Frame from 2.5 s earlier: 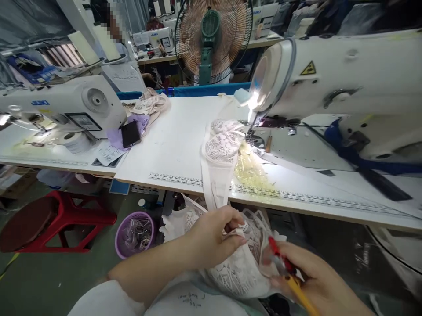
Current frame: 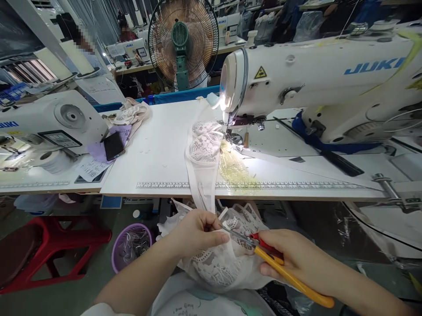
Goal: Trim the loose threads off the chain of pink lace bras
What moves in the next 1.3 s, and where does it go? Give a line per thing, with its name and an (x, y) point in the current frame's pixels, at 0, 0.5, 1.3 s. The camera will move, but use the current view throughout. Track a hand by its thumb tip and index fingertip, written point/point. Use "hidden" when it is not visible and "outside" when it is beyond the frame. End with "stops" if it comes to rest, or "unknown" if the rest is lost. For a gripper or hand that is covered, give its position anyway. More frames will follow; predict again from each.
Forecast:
orange and red scissors: (260, 250) (256, 267) (262, 253)
left hand: (235, 239)/(214, 239) (223, 232)/(213, 236) (229, 248)/(219, 251)
right hand: (253, 263)/(278, 259) (245, 272)/(251, 261) (255, 274)/(283, 259)

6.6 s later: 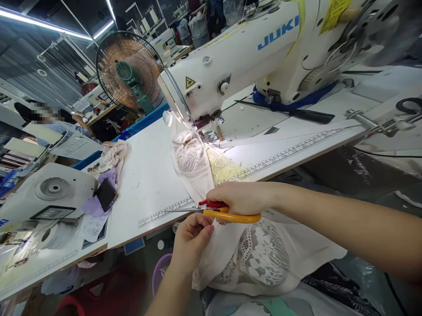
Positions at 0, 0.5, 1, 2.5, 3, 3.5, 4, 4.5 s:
orange and red scissors: (208, 211) (208, 215) (242, 244) (303, 220) (265, 239) (256, 248) (279, 245) (276, 235)
pink lace bra: (254, 256) (255, 257) (236, 264) (258, 261) (245, 274) (250, 279) (250, 274) (246, 275)
left hand: (214, 224)/(208, 230) (217, 224)/(218, 225) (199, 228)/(198, 236) (218, 247)/(224, 244) (237, 250)/(238, 255) (240, 251)/(243, 256) (211, 244)/(217, 244) (233, 232)/(220, 203)
right hand: (218, 221)/(223, 209) (220, 221)/(223, 214) (251, 271)/(263, 269) (287, 219)/(299, 227) (258, 245)/(272, 238) (251, 262)/(264, 252) (262, 255)/(279, 256) unknown

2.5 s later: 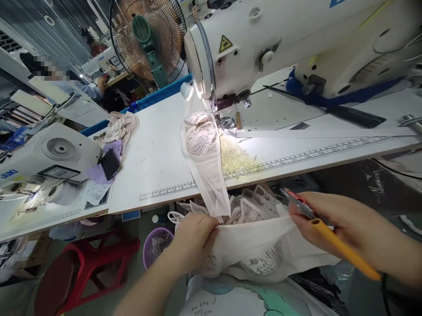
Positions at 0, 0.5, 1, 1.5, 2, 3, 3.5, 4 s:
orange and red scissors: (315, 222) (268, 232) (257, 240) (282, 241) (282, 231) (281, 210) (283, 231) (286, 233)
pink lace bra: (254, 250) (240, 260) (244, 265) (245, 261) (244, 262) (254, 265) (252, 264) (245, 263)
left hand: (215, 231)/(221, 229) (235, 237)/(234, 241) (240, 239)/(240, 243) (211, 227)/(216, 228) (237, 220)/(230, 190) (263, 221)/(249, 230) (256, 220)/(241, 228) (253, 224)/(238, 230)
right hand: (297, 219)/(309, 228) (258, 237)/(276, 233) (248, 250)/(264, 245) (262, 246)/(278, 250) unknown

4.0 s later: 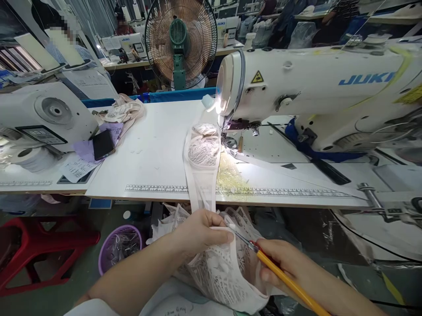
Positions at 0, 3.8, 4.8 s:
orange and red scissors: (261, 255) (190, 261) (191, 217)
pink lace bra: (204, 151) (174, 272) (224, 265)
pink bra with padded cup: hidden (198, 140) (206, 148)
left hand: (238, 238)/(223, 241) (174, 268)/(170, 276) (189, 229)/(190, 230)
right hand: (251, 270)/(275, 269) (213, 310)/(203, 306) (205, 226)/(207, 220)

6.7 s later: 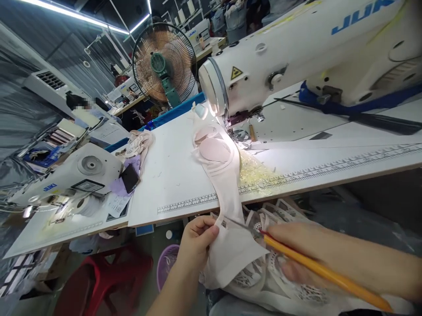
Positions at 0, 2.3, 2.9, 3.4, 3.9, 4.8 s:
orange and red scissors: hidden (283, 264) (313, 252) (339, 257) (367, 263) (311, 211)
pink lace bra: (260, 272) (271, 290) (273, 284) (270, 285) (281, 304) (295, 298)
left hand: (221, 228)/(217, 229) (263, 270)/(268, 271) (229, 284)/(230, 297) (228, 240)/(223, 243) (273, 250)/(247, 206) (291, 246)/(284, 248)

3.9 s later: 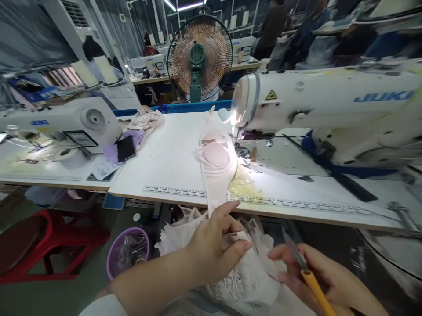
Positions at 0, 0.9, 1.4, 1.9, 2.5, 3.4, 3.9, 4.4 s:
orange and red scissors: (306, 273) (286, 222) (273, 221) (272, 257) (257, 264) (258, 256) (259, 252) (257, 250)
pink lace bra: (239, 281) (249, 281) (251, 271) (229, 252) (220, 262) (216, 257) (219, 268) (218, 268)
left hand: (244, 244)/(239, 203) (259, 245)/(252, 246) (250, 232)/(238, 237) (224, 206)/(214, 212) (216, 209)/(209, 217) (223, 216)/(216, 223) (232, 233)/(225, 241) (231, 233)/(220, 237)
right hand: (278, 266)/(275, 254) (254, 234)/(263, 231) (248, 229)/(260, 228) (246, 255)/(260, 255) (237, 262)/(255, 273) unknown

